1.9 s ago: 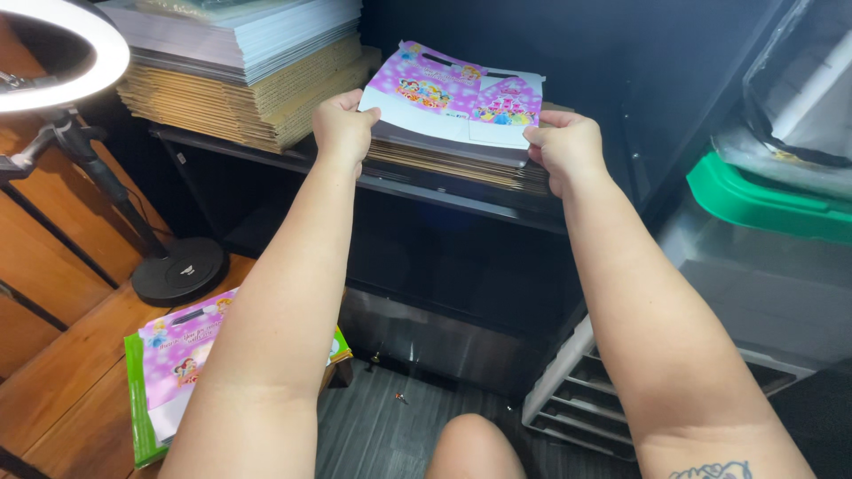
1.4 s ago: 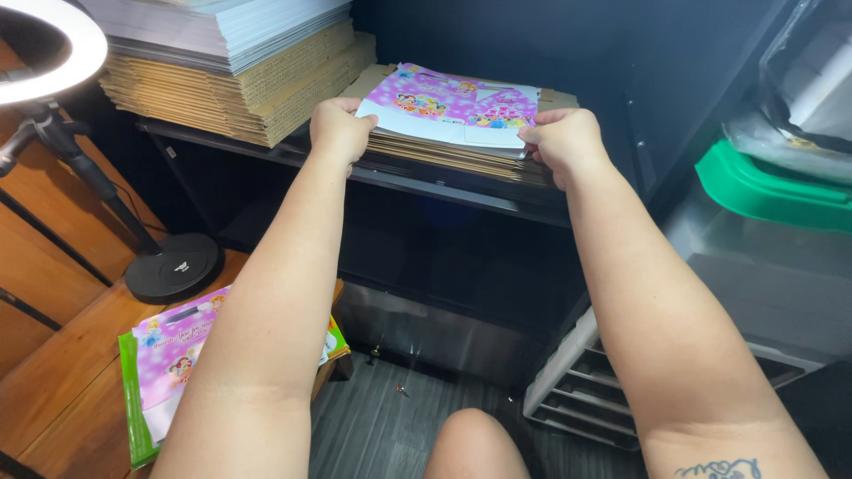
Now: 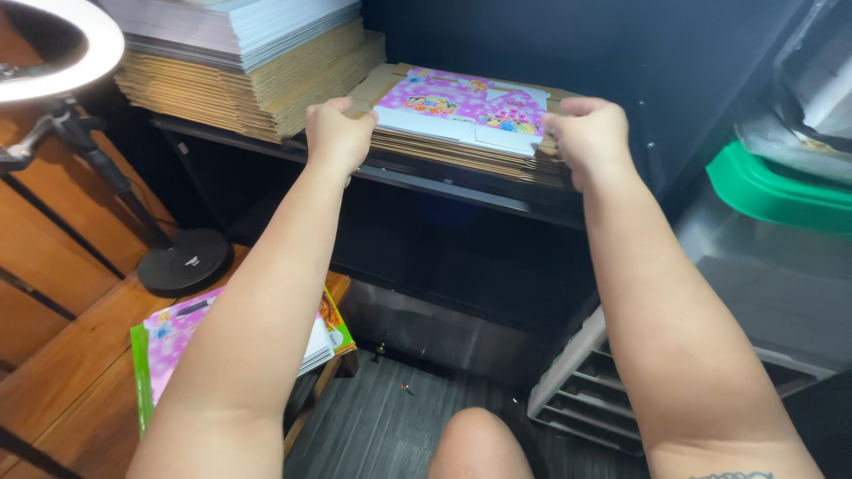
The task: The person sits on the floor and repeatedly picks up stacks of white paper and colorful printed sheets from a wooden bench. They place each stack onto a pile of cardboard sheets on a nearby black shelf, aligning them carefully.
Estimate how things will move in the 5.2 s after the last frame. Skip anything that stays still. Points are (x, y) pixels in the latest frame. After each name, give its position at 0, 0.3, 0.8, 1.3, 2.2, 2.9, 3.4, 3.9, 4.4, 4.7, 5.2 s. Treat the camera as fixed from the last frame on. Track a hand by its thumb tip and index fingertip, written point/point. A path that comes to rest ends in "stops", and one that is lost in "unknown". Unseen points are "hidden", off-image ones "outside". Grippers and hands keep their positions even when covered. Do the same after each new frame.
pink princess-print flat gift box: (237, 339) (237, 339) (237, 339) (237, 339) (226, 344) (223, 341) (221, 329) (215, 325) (213, 280) (276, 177) (430, 79)
left hand: (378, 119)/(352, 108) (301, 199)/(290, 172) (153, 390)/(130, 384) (190, 402)/(146, 393) (189, 401)/(148, 391) (174, 390)/(141, 375) (169, 398)/(131, 380) (165, 397)/(127, 379) (145, 360)/(108, 341) (186, 249)/(152, 237) (335, 119)/(311, 89)
right hand: (542, 125)/(563, 112) (506, 102)/(510, 90) (340, 245)/(335, 236) (275, 348)/(272, 336) (260, 373)/(266, 347) (261, 371)/(266, 344) (301, 321)/(310, 295) (305, 315)/(303, 296) (322, 283)/(326, 252) (403, 210)/(409, 175) (525, 129)/(539, 101)

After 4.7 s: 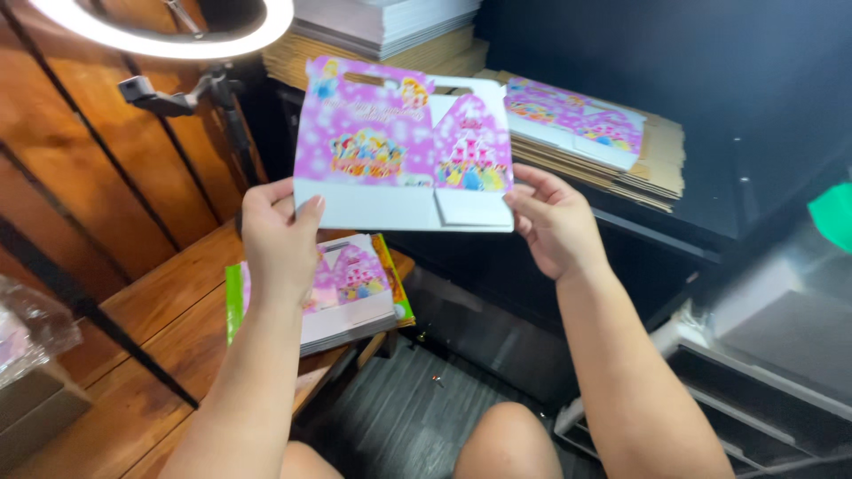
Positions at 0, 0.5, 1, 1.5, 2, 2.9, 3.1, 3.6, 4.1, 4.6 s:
pink princess-print flat gift box: (405, 149) (545, 84) (562, 93) (553, 115) (554, 119) (556, 121) (556, 121) (565, 125) stops
left hand: (318, 198)/(291, 185) (455, 108)/(437, 80) (480, 108)/(468, 87) (482, 118)/(472, 102) (484, 124)/(471, 110) (484, 121)/(474, 115) (484, 122)/(471, 114) (388, 232)/(390, 214) (273, 337)/(241, 322) (283, 344)/(240, 325)
right hand: (502, 196)/(510, 167) (628, 140)/(644, 117) (631, 131)/(649, 116) (624, 145)/(635, 135) (626, 154)/(631, 148) (631, 151)/(630, 154) (630, 153)/(629, 153) (577, 180)/(575, 167) (413, 271)/(409, 263) (342, 319)/(352, 304)

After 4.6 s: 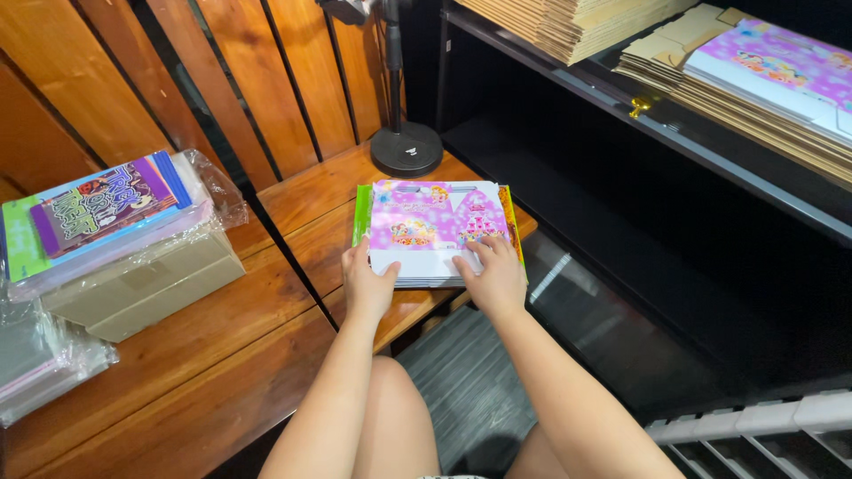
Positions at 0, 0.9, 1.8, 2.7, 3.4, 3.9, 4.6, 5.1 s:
pink princess-print flat gift box: (437, 232) (434, 231) (436, 223) (450, 200) (706, 60) (836, 32) (805, 74) (796, 80)
left hand: (398, 266)/(365, 239) (396, 269)/(365, 242) (387, 251)/(366, 230) (388, 246)/(364, 215) (595, 123)/(572, 62) (722, 49)/(689, 6) (709, 72)/(691, 48) (705, 75)/(685, 53)
right hand: (457, 259)/(469, 246) (447, 269)/(466, 252) (461, 256)/(468, 249) (530, 240)/(538, 213) (837, 166)/outside outside outside outside

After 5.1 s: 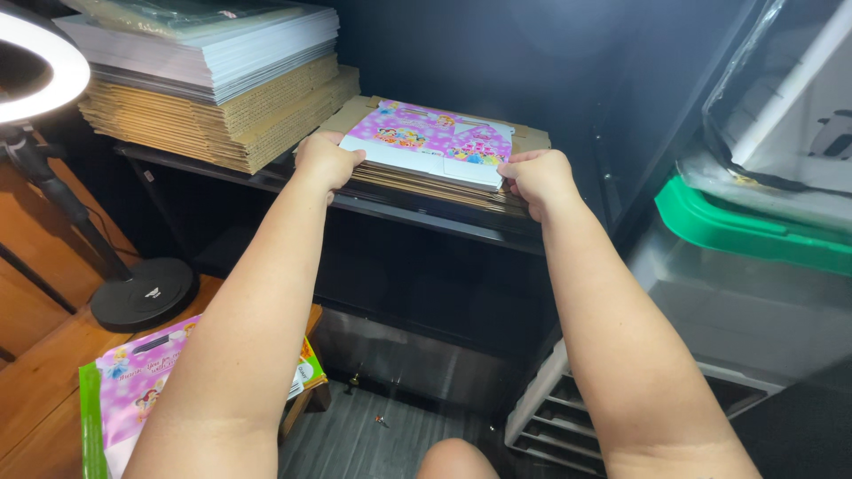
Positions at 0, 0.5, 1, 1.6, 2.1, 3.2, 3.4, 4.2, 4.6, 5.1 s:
pink princess-print flat gift box: (193, 392) (193, 392) (193, 392) (193, 392) (193, 392) (193, 392) (193, 392) (183, 382) (184, 374) (174, 364)
left hand: (364, 156)/(345, 142) (365, 157)/(343, 142) (364, 156)/(343, 148) (328, 176)/(304, 161) (145, 418)/(94, 407) (159, 441)/(96, 434) (158, 441)/(99, 435) (155, 443)/(95, 435) (129, 417)/(98, 407) (106, 434)/(68, 414)
right hand: (499, 169)/(504, 162) (502, 169)/(506, 166) (500, 168)/(505, 167) (509, 139)/(513, 137) (349, 246)/(349, 243) (214, 420)/(227, 383) (213, 420)/(226, 383) (210, 420)/(225, 381) (210, 418)/(225, 380) (255, 363)/(273, 319)

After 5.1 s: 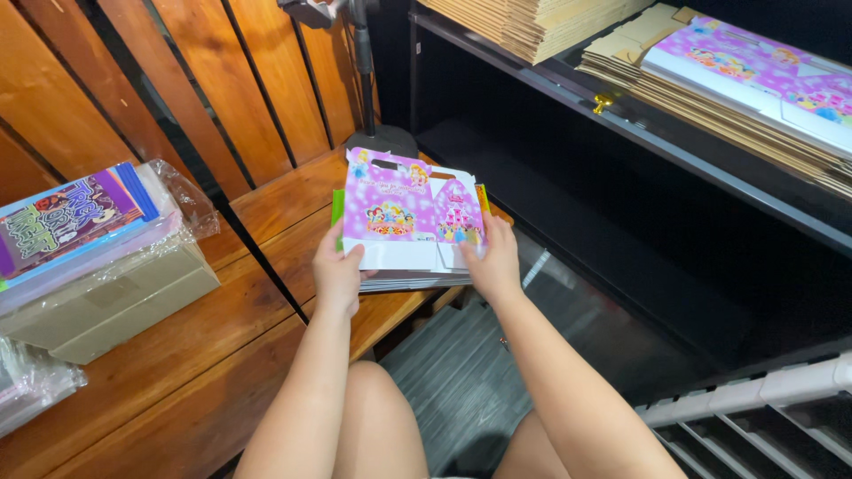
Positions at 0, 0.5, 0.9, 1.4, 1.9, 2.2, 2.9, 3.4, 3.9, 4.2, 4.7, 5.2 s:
pink princess-print flat gift box: (413, 216) (433, 195) (549, 126) (768, 33) (780, 46) (763, 62) (754, 77) (750, 76) (757, 78) stops
left hand: (360, 246)/(340, 222) (366, 237)/(344, 208) (442, 187)/(423, 142) (624, 48)/(617, 17) (676, 53)/(663, 18) (667, 64)/(659, 31) (661, 72)/(652, 48) (661, 77)/(649, 52) (663, 58)/(641, 30) (620, 95)/(606, 68) (384, 239)/(372, 224) (376, 267)/(345, 245)
right hand: (462, 243)/(486, 211) (514, 229)/(522, 201) (661, 185)/(683, 145) outside outside outside outside outside outside (840, 91)/(851, 68) (536, 210)/(535, 200) (444, 264)/(451, 246)

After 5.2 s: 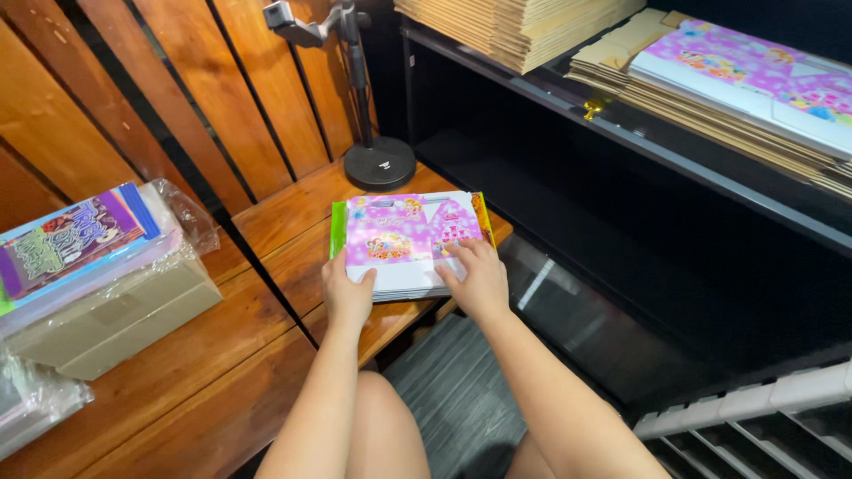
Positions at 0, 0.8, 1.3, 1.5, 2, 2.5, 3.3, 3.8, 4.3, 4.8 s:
pink princess-print flat gift box: (414, 243) (414, 243) (411, 239) (412, 238) (412, 234) (411, 223) (445, 177) (668, 55) (790, 31) (758, 52)
left hand: (374, 271)/(344, 251) (372, 270)/(343, 254) (364, 261)/(344, 249) (365, 253)/(349, 237) (365, 260)/(343, 237) (361, 261)/(338, 235) (369, 229)/(345, 200) (548, 86)/(532, 55) (652, 51)/(636, 18) (661, 59)/(642, 28)
right hand: (439, 267)/(446, 249) (424, 279)/(435, 257) (424, 278)/(436, 256) (423, 277)/(435, 256) (426, 275)/(437, 254) (473, 245)/(494, 221) (534, 211)/(542, 178) (797, 140)/(830, 99) outside outside

